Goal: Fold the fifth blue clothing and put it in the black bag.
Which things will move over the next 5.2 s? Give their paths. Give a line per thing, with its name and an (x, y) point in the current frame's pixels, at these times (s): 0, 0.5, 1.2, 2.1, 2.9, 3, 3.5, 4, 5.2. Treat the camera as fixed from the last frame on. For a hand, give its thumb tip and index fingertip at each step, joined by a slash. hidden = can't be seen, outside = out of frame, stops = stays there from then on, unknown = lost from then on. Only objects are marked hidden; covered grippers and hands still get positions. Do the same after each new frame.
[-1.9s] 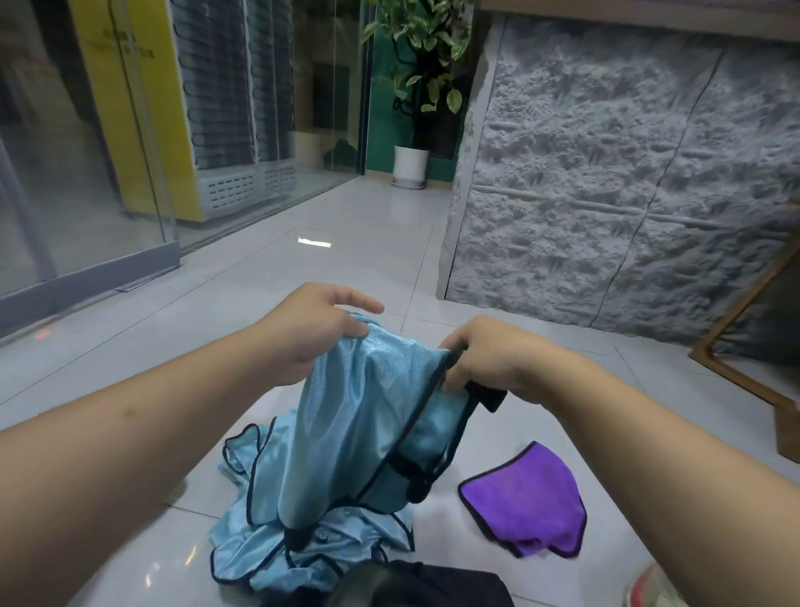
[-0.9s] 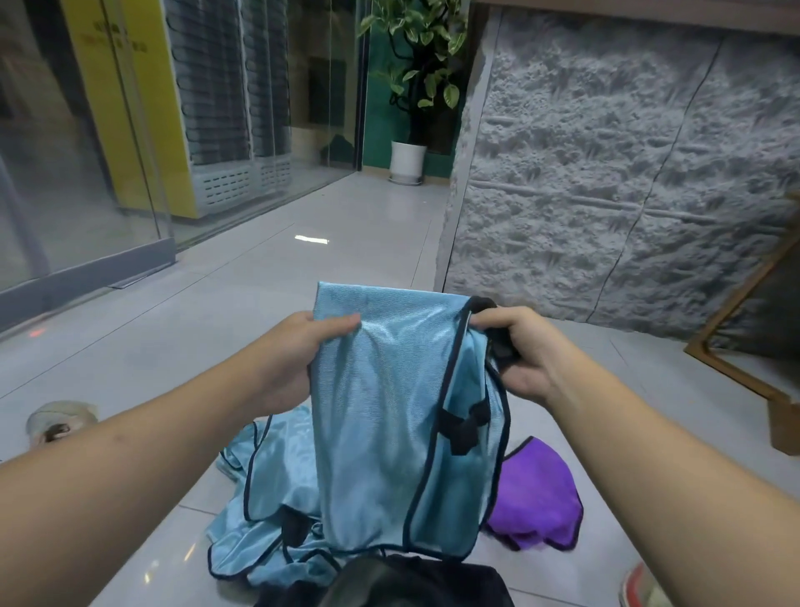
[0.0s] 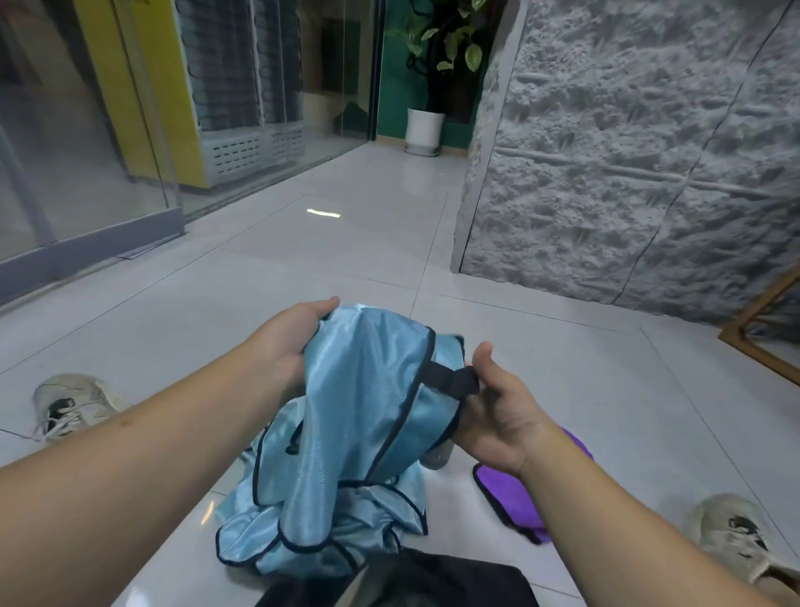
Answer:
light blue satin vest with black trim: (369, 400) (379, 427) (371, 439) (407, 415) (380, 413) (377, 425) (382, 447) (392, 508) outside
left hand: (346, 304)/(364, 321) (344, 321)/(371, 342) (366, 379)/(371, 384) (363, 413)/(348, 358) (346, 369)/(352, 364) (347, 365)/(355, 362) (355, 381)/(360, 375) (356, 461)/(356, 446) outside
right hand: (477, 357)/(417, 372) (423, 387)/(410, 381) (434, 405)/(430, 387) (490, 348)/(449, 362) (453, 382)/(443, 368) (455, 377)/(442, 372) (437, 445)/(424, 434) (459, 499)/(445, 491) outside

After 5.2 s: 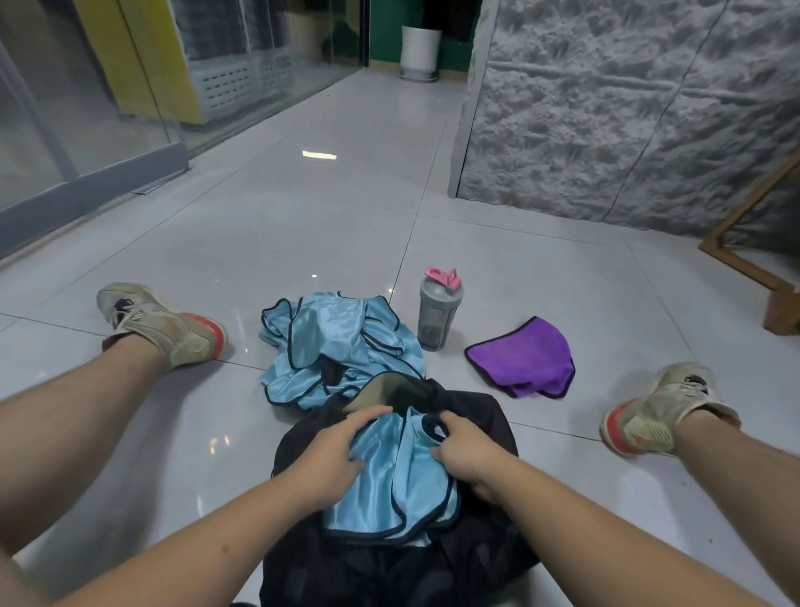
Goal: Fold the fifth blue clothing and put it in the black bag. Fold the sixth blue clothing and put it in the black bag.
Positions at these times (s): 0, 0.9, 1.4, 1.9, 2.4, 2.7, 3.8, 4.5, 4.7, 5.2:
light blue satin vest with black trim: (395, 478) (405, 467) (402, 468) (398, 469) (392, 477) (397, 467) hidden (394, 430) (394, 430) hidden
light blue satin vest with black trim: (335, 335) (335, 335) (335, 335) (335, 335) (335, 335) (335, 335) (340, 324) (350, 332) (351, 328) (372, 325)
left hand: (364, 457)/(395, 406) (374, 438)/(389, 411) (389, 490)/(392, 434) (367, 498)/(370, 446) (325, 502)/(369, 432) (367, 477)/(375, 443) (331, 327)/(300, 320) (296, 355)/(303, 345) (292, 368)/(301, 364) (348, 288)/(344, 283)
right hand: (435, 452)/(424, 420) (406, 411)/(408, 393) (412, 465)/(431, 450) (435, 503)/(439, 463) (444, 510)/(438, 464) (426, 481)/(432, 460) (371, 343)/(367, 344) (430, 326)/(436, 335) (451, 302)/(454, 308) (451, 281)/(449, 283)

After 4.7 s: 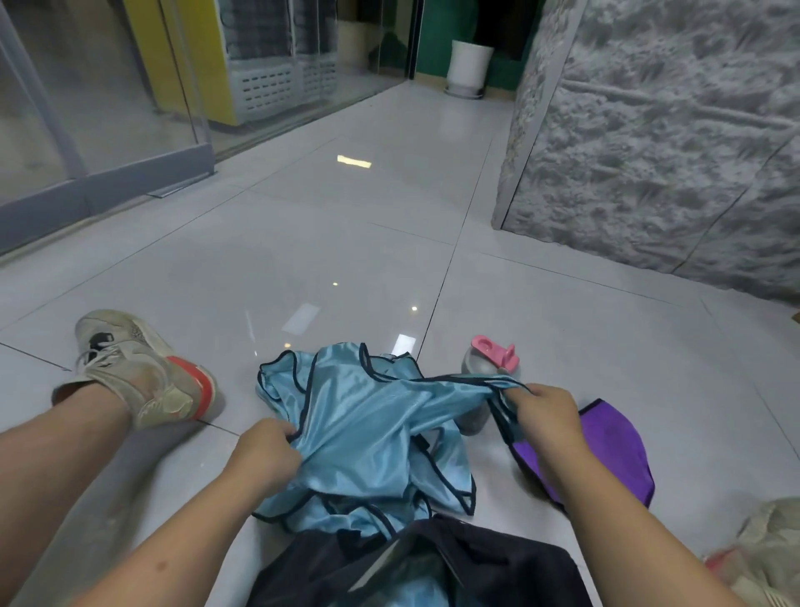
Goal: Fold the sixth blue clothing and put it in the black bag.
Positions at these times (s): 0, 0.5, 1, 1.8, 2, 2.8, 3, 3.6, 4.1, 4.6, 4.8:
light blue satin vest with black trim: (369, 426) (398, 431) (407, 441) (410, 403) (415, 382) (482, 339) (472, 345) (570, 338) (596, 338) (539, 359) (532, 346)
left hand: (283, 467)/(297, 461) (369, 357)/(366, 347) (405, 382)/(377, 363) (394, 294)/(393, 275) (405, 247)/(406, 231) (416, 126)/(416, 107) (427, 105)/(426, 95) (498, 46)/(500, 65) (621, 170)/(627, 158) (557, 141)/(546, 117) outside/(503, 99)
right hand: (506, 396)/(512, 409) (519, 384)/(516, 388) (505, 367)/(483, 373) (492, 373)/(500, 346) (549, 270)/(509, 304) (644, 195)/(616, 194) (688, 151)/(652, 127) outside (677, 91)/(609, 92) (567, 121)/(556, 93) (593, 72)/(575, 69)

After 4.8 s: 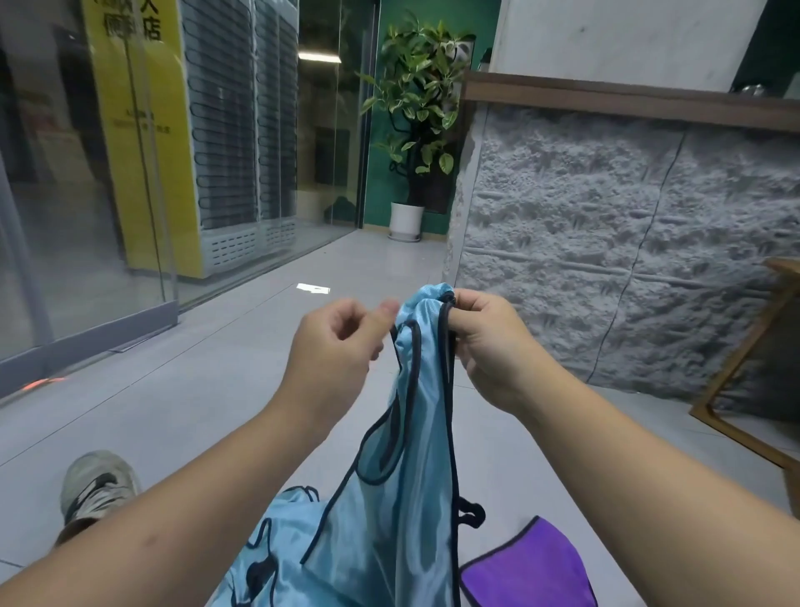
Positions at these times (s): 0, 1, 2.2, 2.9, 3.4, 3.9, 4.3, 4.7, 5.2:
light blue satin vest with black trim: (400, 488) (437, 466) (408, 411) (414, 462) (403, 461) (399, 444) (384, 449) (404, 461) (399, 468)
left hand: (396, 300)/(370, 344) (431, 433)/(430, 422) (384, 377)/(378, 349) (375, 433)/(372, 409) (378, 442)/(385, 431) (376, 344)/(408, 356) (347, 328)/(379, 344) (377, 401)/(379, 346) (363, 370)/(377, 367)
right hand: (423, 318)/(415, 315) (470, 285)/(454, 274) (522, 281)/(502, 274) (507, 299)/(481, 292) (484, 307)/(463, 309) (467, 364)/(429, 401) (427, 384)/(414, 401) (437, 374)/(425, 373) (453, 369)/(441, 377)

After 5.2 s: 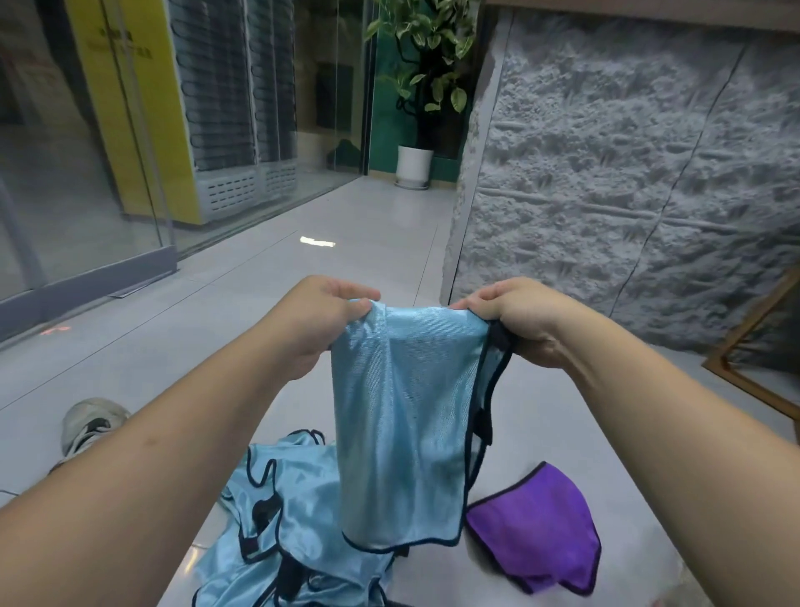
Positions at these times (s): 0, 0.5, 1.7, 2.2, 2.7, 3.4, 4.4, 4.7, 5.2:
light blue satin vest with black trim: (406, 413) (402, 407) (416, 385) (372, 407) (414, 395) (397, 421) (382, 452) (384, 526) outside
left hand: (367, 309)/(381, 305) (370, 305)/(379, 293) (385, 334)/(397, 334) (357, 318)/(374, 334) (372, 341)/(360, 314) (339, 398)/(344, 386) (334, 397)/(347, 403) (328, 478)/(349, 486) outside
right hand: (467, 309)/(453, 318) (475, 347)/(468, 346) (471, 297)/(459, 306) (430, 371)/(440, 303) (453, 342)/(439, 326) (445, 428)/(435, 384) (445, 434)/(429, 430) (453, 493)/(438, 489) outside

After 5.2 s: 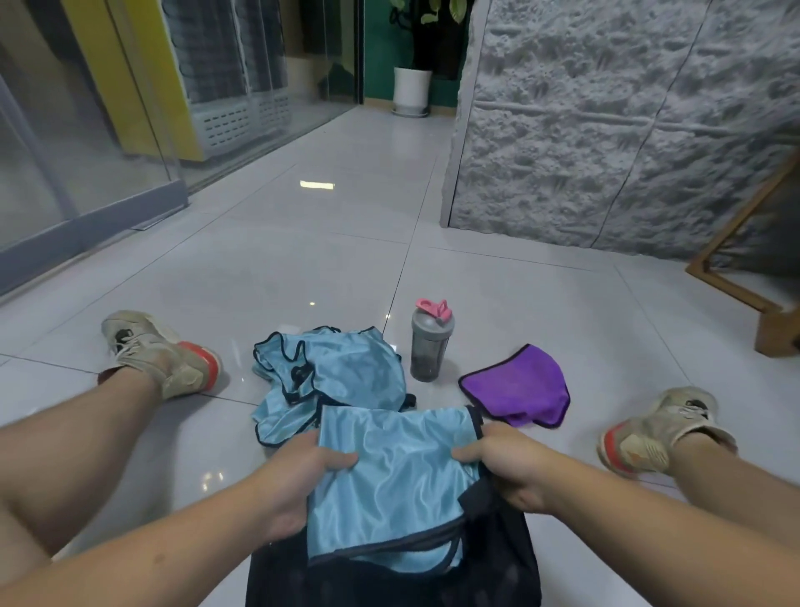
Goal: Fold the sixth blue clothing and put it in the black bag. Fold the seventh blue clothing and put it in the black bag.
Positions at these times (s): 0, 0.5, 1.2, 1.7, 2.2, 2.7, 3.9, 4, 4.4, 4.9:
light blue satin vest with black trim: (394, 482) (385, 539) (384, 487) (383, 487) (379, 508) (376, 517) (366, 436) stops
light blue satin vest with black trim: (340, 372) (340, 372) (340, 372) (340, 372) (340, 372) (340, 372) (333, 343) (336, 340) (347, 335) (347, 326)
left hand: (357, 466)/(366, 447) (340, 532)/(358, 505) (352, 470)/(347, 468) (352, 477)/(334, 472) (367, 538)/(375, 457) (348, 559)/(371, 453) (333, 385)/(322, 378) (330, 373)/(331, 375) (354, 327)/(358, 322) (370, 376)/(344, 339)
right hand: (456, 462)/(437, 453) (435, 520)/(436, 489) (430, 456)/(435, 452) (412, 442)/(429, 432) (387, 532)/(384, 456) (394, 545)/(384, 458) (364, 400)/(374, 377) (358, 404)/(373, 373) (372, 392)/(375, 384) (383, 386)/(372, 387)

